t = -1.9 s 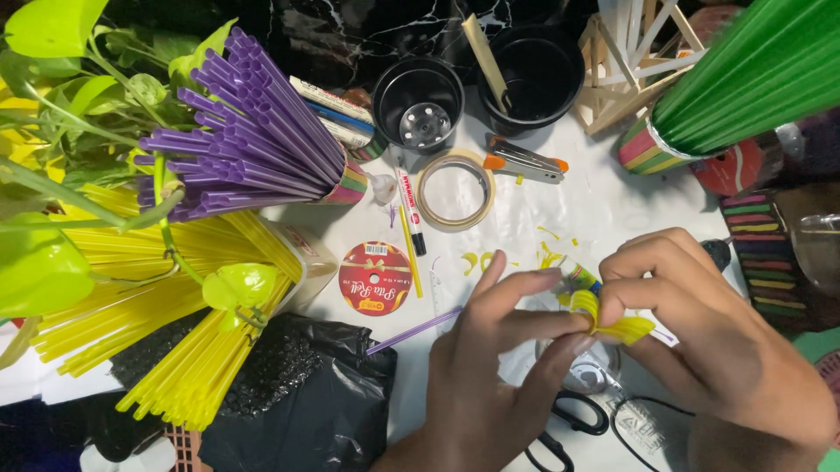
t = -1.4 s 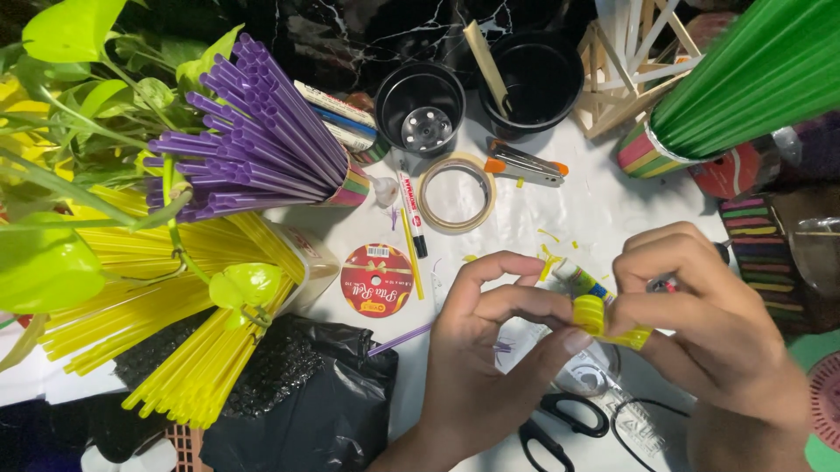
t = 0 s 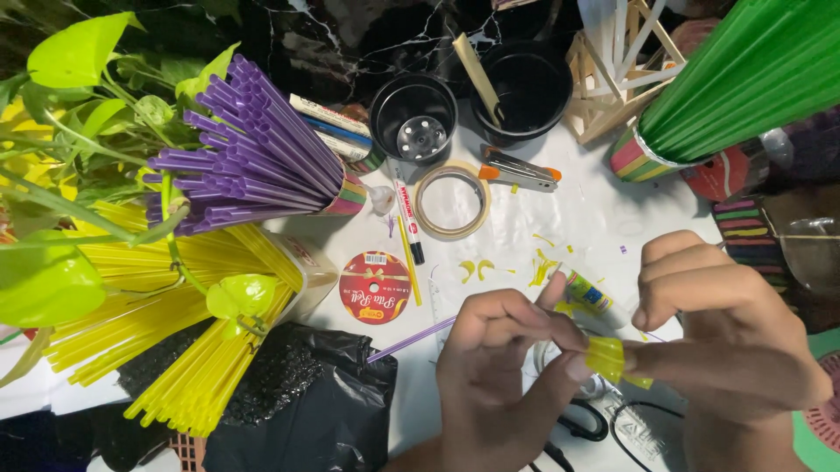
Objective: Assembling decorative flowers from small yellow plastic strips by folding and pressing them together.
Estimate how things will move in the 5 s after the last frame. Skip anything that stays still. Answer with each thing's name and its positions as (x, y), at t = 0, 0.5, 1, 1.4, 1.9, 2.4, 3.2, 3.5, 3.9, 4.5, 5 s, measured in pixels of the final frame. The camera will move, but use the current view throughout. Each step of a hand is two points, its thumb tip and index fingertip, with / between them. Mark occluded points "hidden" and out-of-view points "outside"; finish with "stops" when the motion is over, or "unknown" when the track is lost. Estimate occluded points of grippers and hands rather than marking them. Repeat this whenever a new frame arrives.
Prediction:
curled yellow plastic petal with stem: (604, 358) (599, 331) (593, 311) (580, 297) (479, 211) (553, 223) (589, 301) (591, 301) (583, 299) (582, 302) (579, 296)
curved yellow plastic petal strip: (638, 380) (644, 366) (646, 337) (642, 315) (566, 249) (542, 256) (494, 270) stops
curved yellow plastic petal strip: (484, 269) (484, 269) (484, 269) (484, 269) (484, 269) (517, 284) (596, 321) (585, 316) (586, 313) (615, 314) (641, 315)
left hand: (582, 355)/(543, 326) (584, 345)/(558, 295) (577, 335)/(547, 288) (560, 320)/(533, 291) (466, 245)/(440, 224) (533, 257)/(502, 229) (565, 327)/(558, 306) (570, 332)/(561, 311) (573, 337)/(561, 315) (573, 338)/(565, 317) (568, 328)/(562, 313)
right hand: (647, 359)/(639, 357) (645, 345)/(616, 339) (634, 333)/(615, 331) (623, 316)/(617, 305) (580, 264)/(566, 241) (546, 243)/(544, 233) (637, 337)/(623, 318) (630, 328)/(624, 319) (627, 320)/(621, 310) (638, 335)/(617, 303) (638, 347)/(612, 310)

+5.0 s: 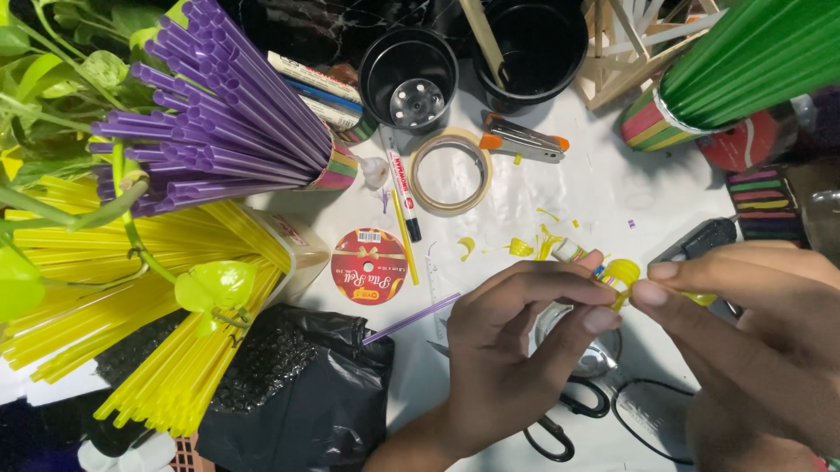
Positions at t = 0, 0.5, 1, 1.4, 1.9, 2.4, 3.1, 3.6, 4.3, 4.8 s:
curved yellow plastic petal strip: (700, 299) (643, 296) (701, 293) (703, 295) (691, 292) stops
right hand: (671, 328)/(649, 290) (657, 310)/(658, 289) (651, 309)/(643, 286) (645, 303)/(642, 276) (643, 305)/(637, 282) (644, 303)/(636, 282) (644, 287)/(645, 275) (654, 294)/(643, 276) (648, 284)/(642, 271) (654, 302)/(635, 279)

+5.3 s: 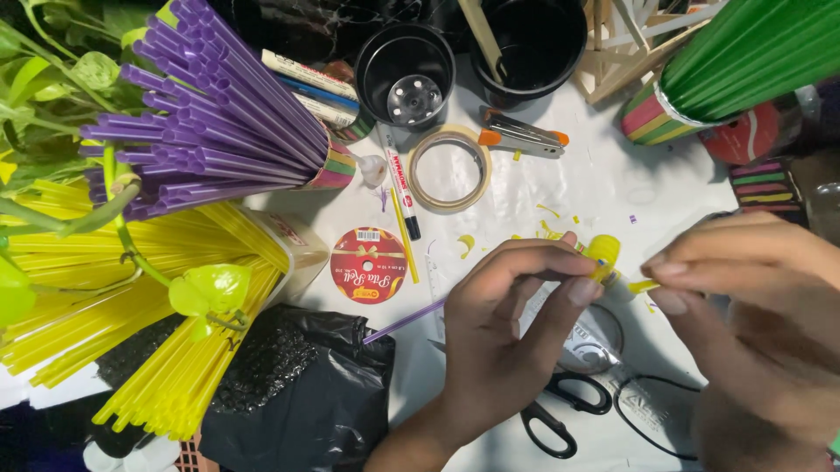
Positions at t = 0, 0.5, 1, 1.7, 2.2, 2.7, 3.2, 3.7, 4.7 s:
curled yellow plastic petal with stem: (602, 253) (593, 262) (600, 271) (594, 275) (602, 278) (565, 293) (549, 308) (570, 317) (583, 339)
curved yellow plastic petal strip: (644, 286) (628, 282) (632, 291) (630, 294) (632, 285) (600, 290) (574, 276) (596, 286) (623, 326)
left hand: (583, 286)/(582, 269) (577, 298)/(566, 279) (589, 301)/(576, 286) (584, 308)/(577, 292) (591, 303)/(579, 289) (555, 301)/(541, 296) (533, 306)/(524, 306) (549, 313)/(539, 317) (577, 339)/(532, 313)
right hand: (661, 293)/(667, 269) (639, 307)/(624, 282) (630, 319)/(636, 291) (625, 324)/(625, 302) (618, 298)/(635, 273) (573, 321)/(590, 261) (566, 311)/(571, 281) (578, 315)/(577, 289) (598, 329)/(595, 305)

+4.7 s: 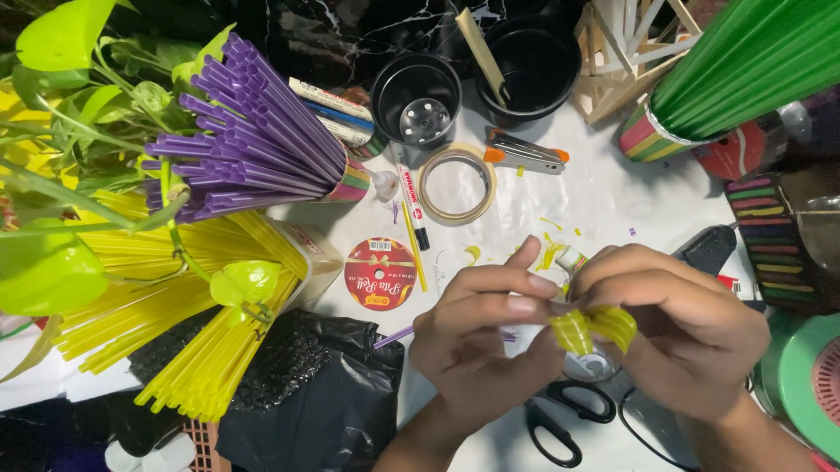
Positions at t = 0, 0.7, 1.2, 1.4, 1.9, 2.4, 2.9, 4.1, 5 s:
curled yellow plastic petal with stem: (572, 332) (586, 289) (588, 284) (588, 282) (587, 284) (589, 294) (599, 284) (613, 283) (609, 282)
curved yellow plastic petal strip: (613, 325) (641, 293) (639, 288) (636, 283) (636, 285) (637, 307) (640, 311) (669, 317) (666, 316)
left hand: (568, 332)/(526, 307) (585, 313)/(549, 273) (586, 309)/(547, 263) (583, 305)/(559, 277) (581, 298)/(574, 287) (585, 303)/(581, 292) (597, 310)/(587, 296) (612, 320)/(601, 295) (605, 319)/(598, 293)
right hand: (590, 327)/(588, 306) (616, 293)/(614, 285) (614, 291)/(620, 282) (613, 289)/(618, 278) (613, 282)/(615, 275) (623, 298)/(618, 285) (611, 294)/(631, 263) (634, 301)/(652, 284) (629, 308)/(649, 287)

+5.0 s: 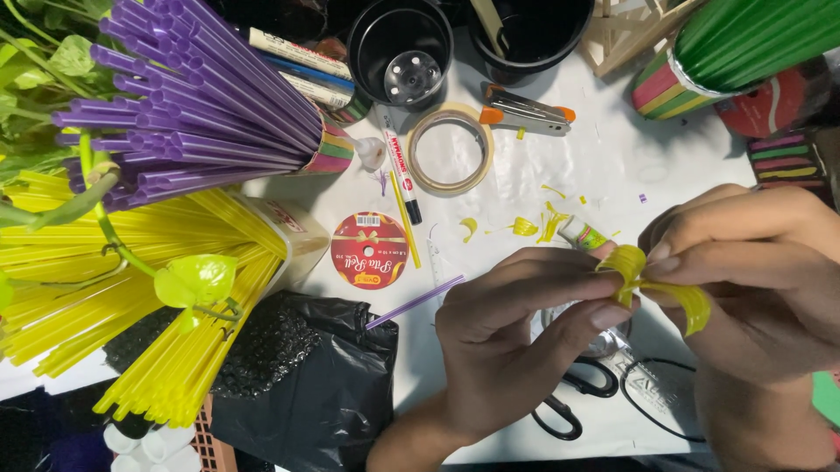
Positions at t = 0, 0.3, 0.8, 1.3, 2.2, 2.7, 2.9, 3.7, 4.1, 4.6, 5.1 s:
curled yellow plastic petal with stem: (625, 267) (621, 265) (615, 263) (603, 245) (594, 237) (595, 230) (591, 231) (587, 226) stops
curved yellow plastic petal strip: (686, 302) (674, 296) (668, 295) (653, 278) (651, 255) (648, 251) (643, 252) (629, 255) (630, 255) (628, 254) (637, 250)
left hand: (618, 310)/(612, 281) (618, 307)/(613, 281) (615, 307)/(609, 280) (600, 285)/(599, 262) (594, 277)/(599, 257) (593, 272)/(598, 250) (593, 271)/(594, 249) (582, 268)/(585, 247) stops
right hand: (643, 293)/(666, 268) (637, 277)/(660, 267) (640, 283)/(656, 266) (632, 260)/(636, 247) (632, 241)/(626, 231) (626, 233)/(626, 227) (634, 235)/(628, 223) (612, 241)/(609, 229) (609, 239)/(609, 234) (608, 241)/(608, 229) (618, 238)/(610, 236)

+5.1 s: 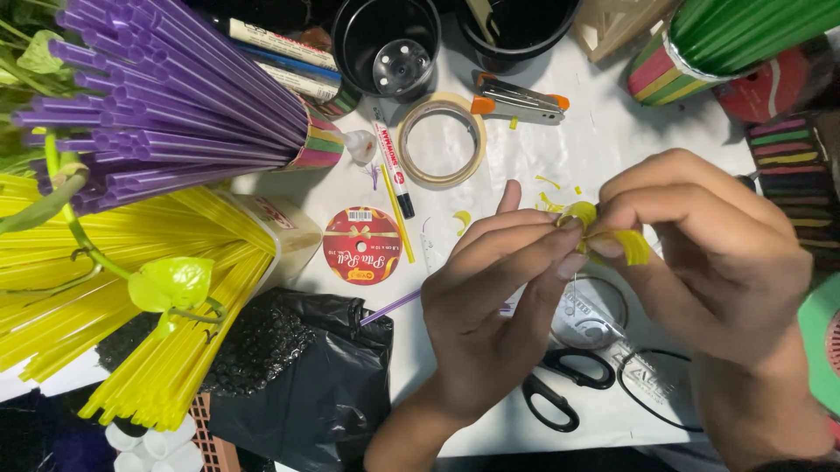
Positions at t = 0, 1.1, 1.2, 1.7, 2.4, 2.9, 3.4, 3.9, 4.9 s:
curled yellow plastic petal with stem: (580, 216) (577, 227) (579, 226) (588, 245) (586, 264) (595, 280) (593, 265) (583, 246) (572, 218)
curved yellow plastic petal strip: (629, 244) (628, 258) (630, 259) (623, 286) (624, 303) (620, 322) (640, 318) (633, 299) (617, 258)
left hand: (570, 258)/(576, 237) (572, 267)/(578, 248) (571, 265)/(577, 248) (572, 277)/(574, 270) (580, 289)/(579, 279) (570, 292)/(571, 284) (567, 287)/(570, 280) (582, 280)/(579, 275) (568, 257)/(574, 240)
right hand: (609, 232)/(601, 230) (634, 229)/(602, 231) (639, 228)/(600, 235) (623, 279)/(610, 254) (595, 273)/(629, 225) (580, 285)/(649, 253) (592, 287)/(617, 253) (637, 245)/(602, 255) (601, 244)/(592, 227)

